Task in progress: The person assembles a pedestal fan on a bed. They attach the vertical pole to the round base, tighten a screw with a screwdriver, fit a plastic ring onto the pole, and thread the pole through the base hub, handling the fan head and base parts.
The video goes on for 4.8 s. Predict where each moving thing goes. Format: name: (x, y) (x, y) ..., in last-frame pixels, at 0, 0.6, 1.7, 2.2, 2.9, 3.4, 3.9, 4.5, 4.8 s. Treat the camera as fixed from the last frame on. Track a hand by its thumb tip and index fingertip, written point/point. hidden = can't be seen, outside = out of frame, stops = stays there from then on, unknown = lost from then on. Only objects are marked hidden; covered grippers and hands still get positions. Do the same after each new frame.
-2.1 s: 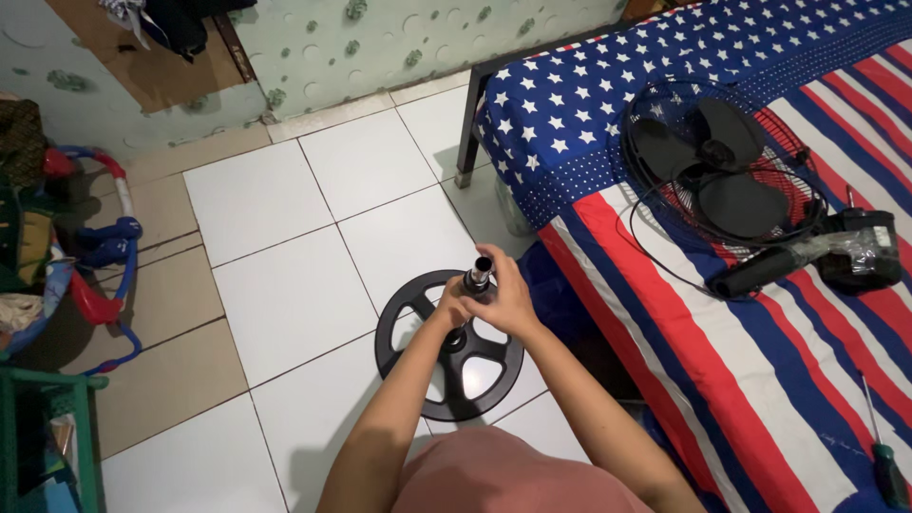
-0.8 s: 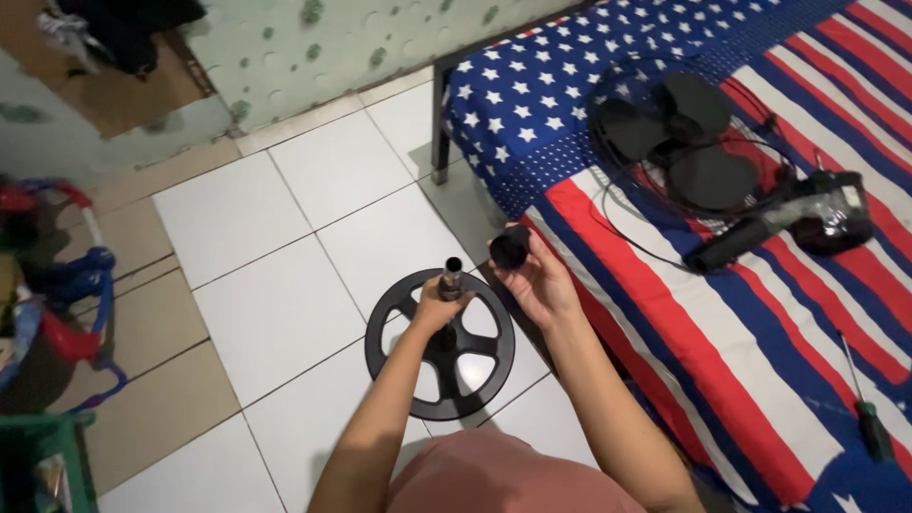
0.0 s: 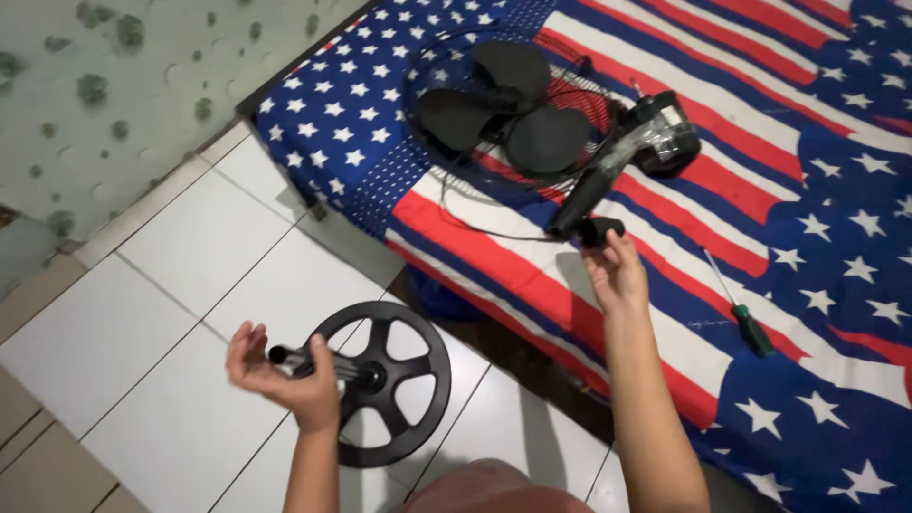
black fan stand with round spoked base and pole: (369, 378) (389, 363) (353, 376) (289, 412) (293, 431) (286, 418) (289, 405) (280, 408) (282, 409)
small black plastic locking collar: (600, 229) (655, 160) (623, 185) stops
black plastic cover ring: (370, 378) (370, 378) (364, 377) (334, 386) (341, 402) (318, 393) hidden hidden hidden
left hand: (313, 338)/(240, 340) (253, 345)/(264, 345) (307, 327)/(314, 345) (242, 283)/(252, 304) outside/(95, 301) outside/(105, 317) (98, 262)/(175, 306) (130, 330)/(195, 365) (83, 436)/(164, 453)
right hand: (612, 235)/(612, 229) (644, 158)/(670, 154) (540, 287)/(544, 276) (340, 391)/(332, 332) (290, 356)/(310, 352) (270, 363)/(275, 340) (271, 355)/(269, 320) (275, 380)/(271, 341) (290, 394)/(286, 357)

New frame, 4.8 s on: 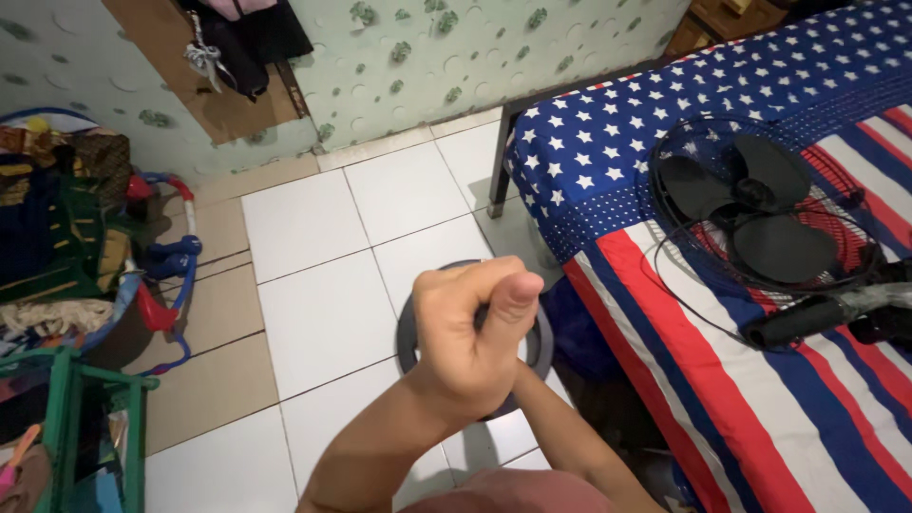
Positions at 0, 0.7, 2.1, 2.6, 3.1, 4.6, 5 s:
black fan stand with round spoked base and pole: (475, 339) (469, 370) (459, 378) (450, 381) (450, 374) (448, 360) (450, 363)
left hand: (527, 263)/(506, 308) (522, 203)/(508, 253) (481, 321)/(474, 299) (487, 325)/(478, 303) (488, 328)/(478, 305) (562, 233)/(528, 253) (554, 248)/(522, 267)
right hand: (441, 337)/(449, 307) (448, 361)/(463, 332) (541, 235)/(533, 202) (476, 192)/(488, 222) (484, 194)/(499, 234) (507, 250)/(487, 236) (507, 263)/(493, 258)

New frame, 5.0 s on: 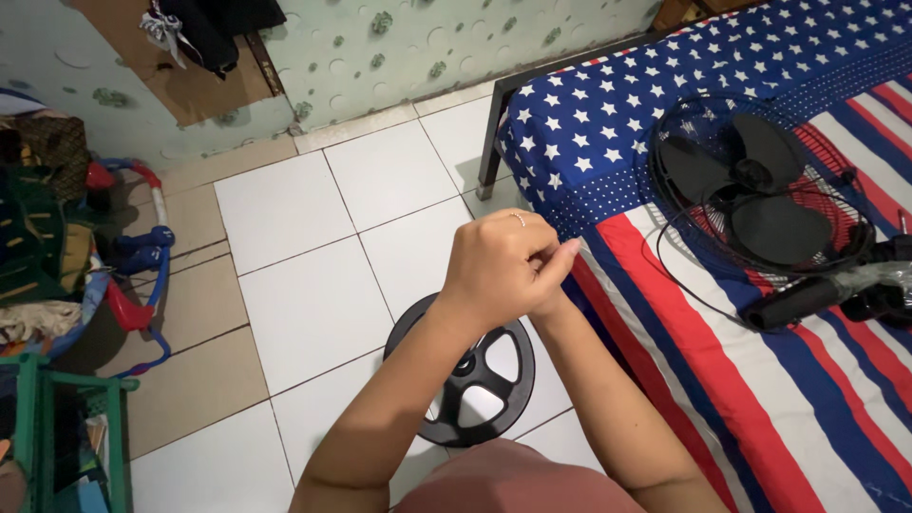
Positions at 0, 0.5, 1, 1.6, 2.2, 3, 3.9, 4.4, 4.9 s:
black fan stand with round spoked base and pole: (460, 365) (458, 365) (460, 359) (464, 354) (461, 355) (463, 365) (455, 337) (468, 292) (541, 279)
black plastic cover ring: (463, 365) (463, 365) (463, 365) (463, 365) (463, 365) (463, 365) (454, 337) (465, 279) (539, 280)
left hand: (575, 246)/(540, 265) (562, 252)/(536, 268) (551, 258)/(525, 274) (535, 266)/(518, 277) (513, 286)/(505, 295) (455, 317)/(457, 291) (362, 253)/(356, 267) (547, 13)/(516, 67) unknown
right hand: (512, 255)/(496, 249) (502, 265)/(485, 260) (500, 275)/(490, 271) (488, 283)/(483, 275) (470, 299)/(465, 286) (467, 302)/(475, 316) (546, 325)/(545, 322) (458, 302)/(481, 243) (537, 249)/(549, 253)

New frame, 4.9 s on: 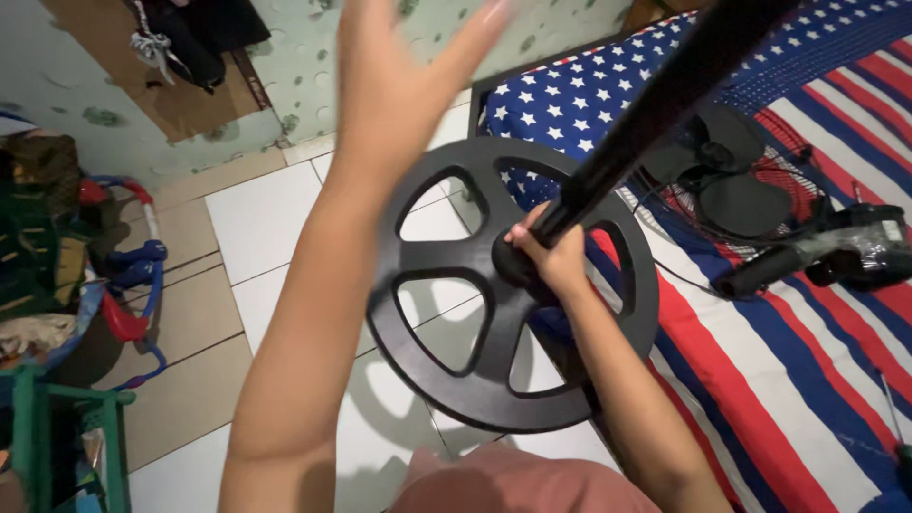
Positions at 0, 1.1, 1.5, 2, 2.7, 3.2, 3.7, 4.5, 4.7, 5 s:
black fan stand with round spoked base and pole: (522, 258) (499, 230) (498, 243) (481, 245) (480, 254) (465, 297) (459, 339) (464, 353) stops
black plastic cover ring: (519, 258) (498, 227) (498, 238) (484, 191) (493, 133) (480, 215) (478, 254) (481, 304) (486, 309) (490, 279)
right hand: (516, 230)/(527, 233) (489, 260)/(500, 189) (490, 260)/(502, 197) (480, 219)/(486, 157) (486, 116)/(488, 110) (469, 193)/(470, 189) (468, 237)/(472, 228) (467, 290)/(479, 283) (469, 294)/(482, 285) (473, 279)/(484, 270)

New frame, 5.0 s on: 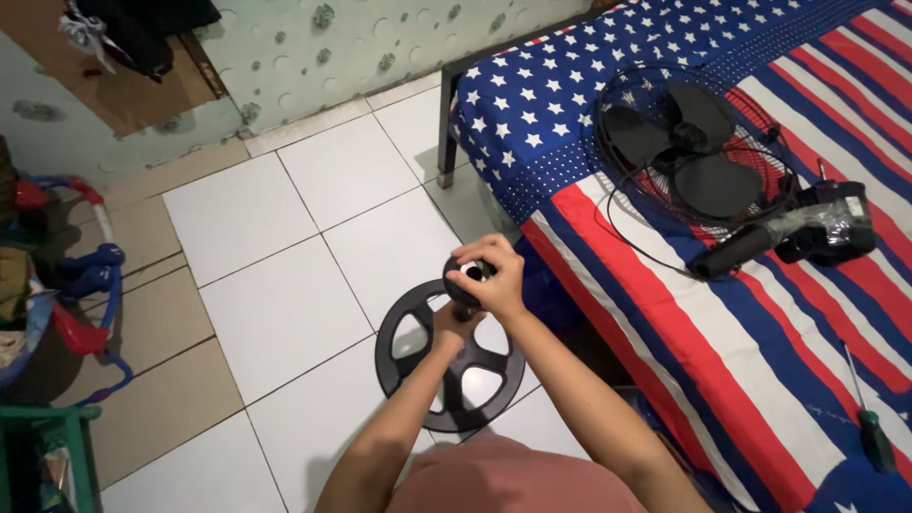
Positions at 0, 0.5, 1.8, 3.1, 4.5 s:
black fan stand with round spoked base and pole: (452, 349) (454, 345) (495, 329) (481, 299) (671, 361)
black plastic cover ring: (469, 279) (514, 247) (773, 274) stops
left hand: (495, 309)/(476, 302) (482, 329)/(466, 295) (444, 272)/(441, 288) (497, 200)/(483, 216) outside/(903, 281)
right hand: (451, 274)/(463, 264) (558, 216)/(515, 219) (739, 269)/(787, 264) (544, 323)/(550, 304) (745, 364)/(782, 334)

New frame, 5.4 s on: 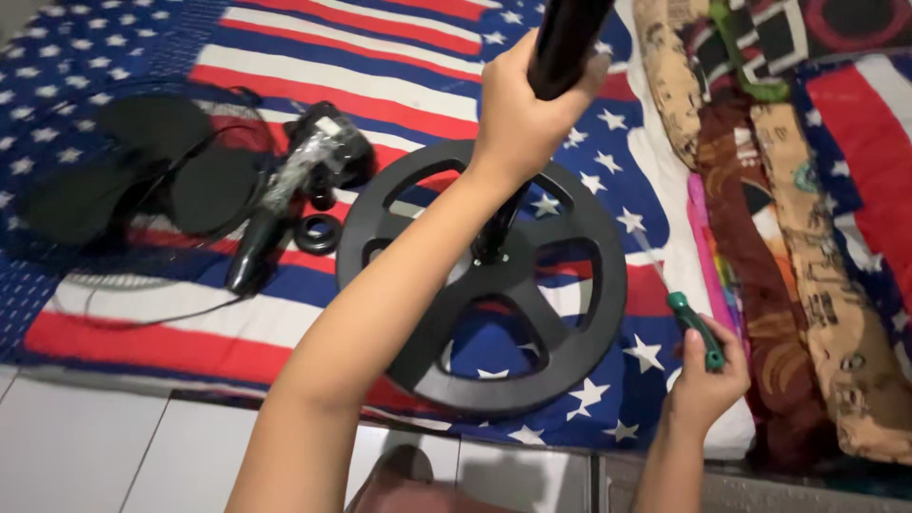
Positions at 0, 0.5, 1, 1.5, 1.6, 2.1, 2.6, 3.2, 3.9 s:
black fan stand with round spoked base and pole: (489, 256) (505, 225) (509, 223) (506, 227) (505, 231) stops
green-handled screwdriver: (681, 306) (617, 303) (588, 242) (563, 221) (560, 218) (567, 215) (564, 214) (565, 210) (559, 204)
left hand: (602, 64)/(577, 64) (605, 110)/(596, 97) (596, 111)/(584, 100) (571, 156)/(559, 113) (532, 198)/(525, 151) (480, 296)/(473, 232) stops
right hand: (694, 334)/(703, 323) (651, 312)/(647, 306) (606, 240)/(609, 235) (564, 218)/(571, 215) (559, 212)/(566, 210) (568, 207)/(576, 208) (569, 205)/(578, 207) (567, 200)/(576, 202) (552, 201)/(573, 197)

